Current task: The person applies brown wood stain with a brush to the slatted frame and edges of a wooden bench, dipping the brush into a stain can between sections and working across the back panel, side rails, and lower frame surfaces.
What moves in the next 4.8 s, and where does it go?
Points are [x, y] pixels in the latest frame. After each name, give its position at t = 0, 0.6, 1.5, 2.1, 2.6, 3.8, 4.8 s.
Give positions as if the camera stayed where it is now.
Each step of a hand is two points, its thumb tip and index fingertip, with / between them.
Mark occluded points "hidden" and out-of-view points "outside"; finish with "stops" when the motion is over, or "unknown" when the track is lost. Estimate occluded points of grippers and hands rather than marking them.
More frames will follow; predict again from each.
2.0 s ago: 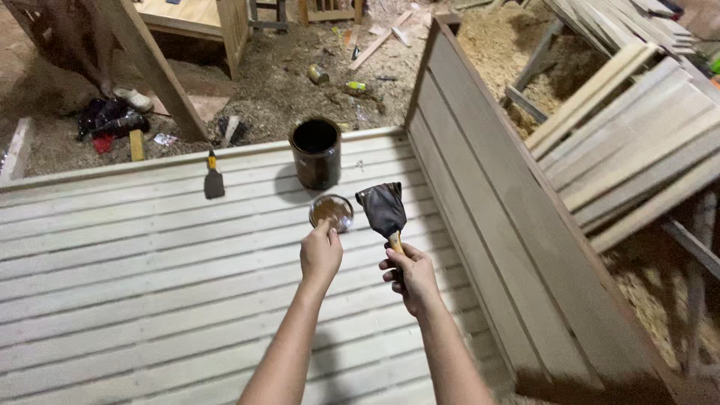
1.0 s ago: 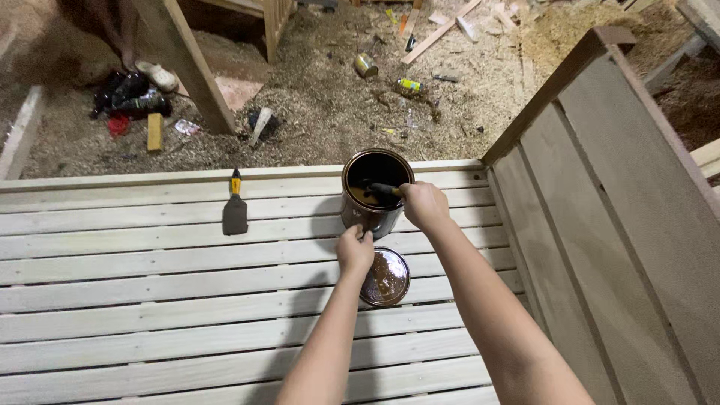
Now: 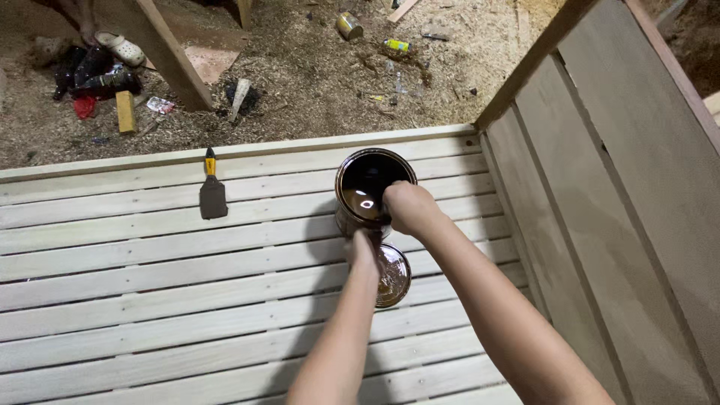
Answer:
cloth-wrapped brush with yellow handle: [385, 205] [434, 287] [425, 316] [438, 320] [449, 316] [449, 324] [388, 387]
open can of brown stain: [374, 194] [433, 275] [428, 316] stops
round stain can lid: [385, 276] [393, 356] [379, 382] stops
left hand: [365, 221]/[366, 215] [406, 306]/[411, 301] [376, 305]/[385, 303] [385, 317]/[373, 294] [399, 344]/[383, 310] [379, 372]/[362, 334] [333, 393]/[328, 358]
right hand: [397, 211]/[391, 210] [448, 302]/[444, 296] [425, 320]/[428, 311] [464, 341]/[469, 340] [463, 360]/[467, 340] [458, 349]/[458, 335] outside

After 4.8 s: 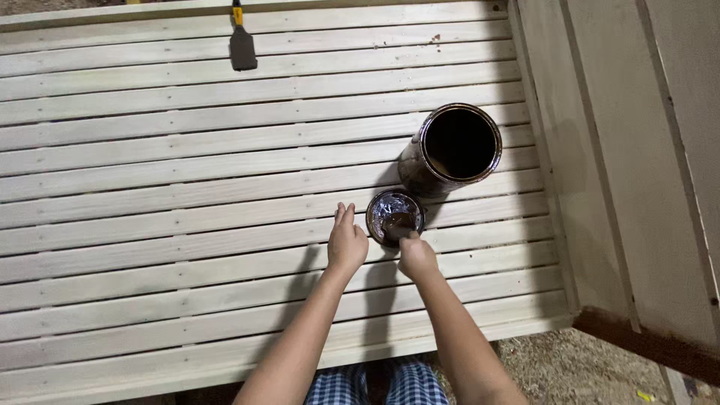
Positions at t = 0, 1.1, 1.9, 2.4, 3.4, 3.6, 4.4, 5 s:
cloth-wrapped brush with yellow handle: [401, 231] [438, 248] outside outside outside outside [696, 334] [694, 326]
left hand: [356, 225]/[351, 201] [403, 223]/[406, 199] [606, 282]/[620, 244] [650, 319]/[671, 272] [655, 323]/[669, 274] [647, 327]/[661, 277] [647, 304]/[653, 256] [629, 305]/[633, 259]
right hand: [406, 253]/[403, 247] [453, 275]/[449, 263] outside [718, 403]/outside [699, 373]/[713, 353] outside [693, 402]/[700, 367] [684, 391]/[699, 355]

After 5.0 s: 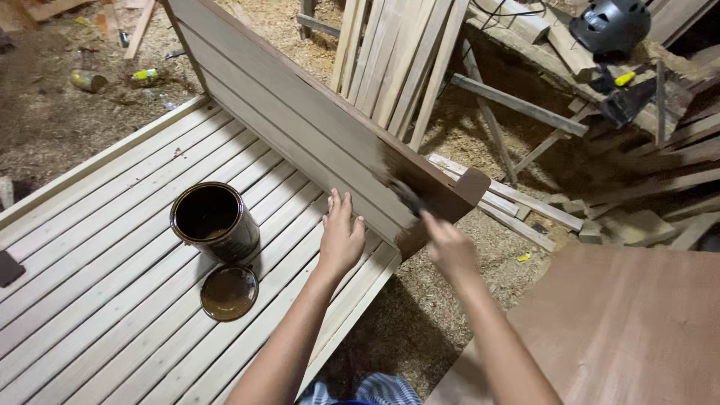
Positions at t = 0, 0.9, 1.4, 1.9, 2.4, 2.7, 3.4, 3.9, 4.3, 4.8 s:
cloth-wrapped brush with yellow handle: [411, 200] [414, 182] [344, 123] [376, 139] [400, 166] [406, 154] [395, 140] [300, 66] [400, 165] [344, 125]
left hand: [360, 218]/[345, 192] [340, 217]/[328, 190] [314, 207]/[299, 183] [301, 190]/[286, 167] [315, 184]/[302, 162] [313, 195]/[301, 172] [302, 162]/[284, 137] [299, 179]/[279, 157] [310, 179]/[295, 155] [293, 184]/[281, 157]
right hand: [439, 238]/[425, 214] [441, 220]/[427, 198] [364, 153]/[353, 126] [396, 174]/[388, 151] [439, 185]/[427, 173] [432, 163]/[420, 153] [433, 143]/[411, 139] [325, 71]/[332, 71] [420, 168]/[427, 166] [369, 138]/[374, 135]

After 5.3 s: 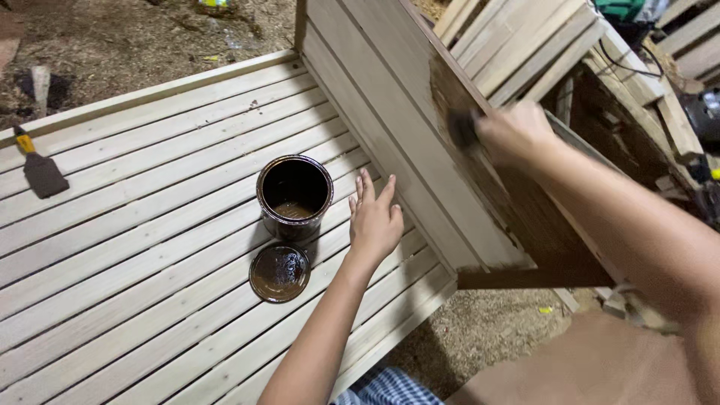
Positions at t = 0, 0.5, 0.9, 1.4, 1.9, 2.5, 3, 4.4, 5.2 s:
cloth-wrapped brush with yellow handle: [466, 128] [536, 237] [470, 120] [509, 173] [491, 174] [481, 193] [504, 219] [543, 261] [430, 74]
left hand: [396, 208]/[391, 176] [431, 208]/[430, 177] [408, 210]/[404, 179] [427, 220]/[424, 188] [429, 216]/[425, 185] [427, 216]/[423, 187] [453, 231]/[455, 201] [467, 241]/[468, 212] [385, 200]/[377, 172]
right hand: [498, 135]/[506, 140] [563, 259]/[555, 246] [508, 133]/[510, 133] [551, 188]/[533, 182] [522, 189]/[513, 187] [504, 214]/[498, 204] [532, 243]/[524, 234] [582, 285]/[554, 271] [446, 99]/[452, 93]

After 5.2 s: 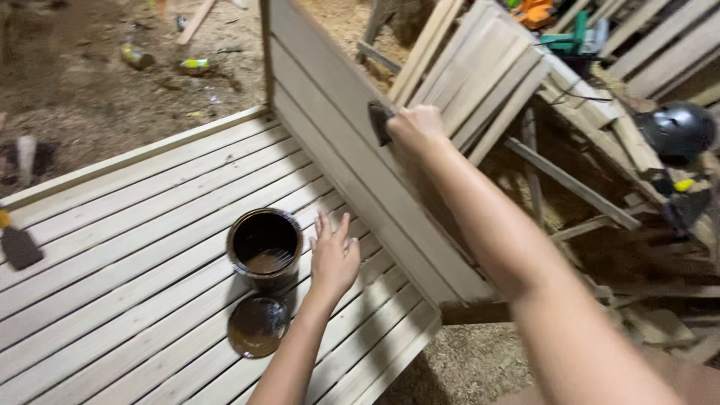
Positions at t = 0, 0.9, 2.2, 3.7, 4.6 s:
cloth-wrapped brush with yellow handle: [382, 121] [260, 248] [284, 241] [279, 240] [401, 198]
left hand: [354, 241]/[346, 215] [238, 284]/[216, 266] [250, 290]/[230, 271] [264, 264]/[247, 246] [291, 258]/[277, 236]
right hand: [401, 142]/[406, 137] [276, 248]/[275, 241] [307, 272]/[300, 254] [304, 261]/[293, 249] [432, 218]/[415, 207]

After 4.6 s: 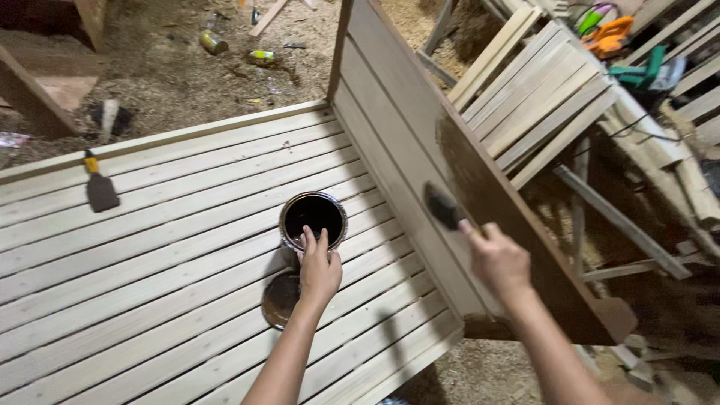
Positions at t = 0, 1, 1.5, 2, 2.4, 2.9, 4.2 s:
cloth-wrapped brush with yellow handle: [449, 211] [451, 160] [448, 187] [445, 167] [488, 164] [501, 198] [449, 179]
left hand: [334, 250]/[323, 228] [385, 208]/[373, 184] [385, 200]/[372, 177] [380, 202]/[368, 182] [392, 210]/[382, 186] [432, 221]/[429, 189] [396, 167]/[361, 149]
right hand: [477, 236]/[462, 223] [468, 167]/[467, 166] [462, 183]/[474, 180] [460, 158]/[468, 160] [523, 176]/[503, 172] [529, 199]/[528, 202] [457, 143]/[456, 138]

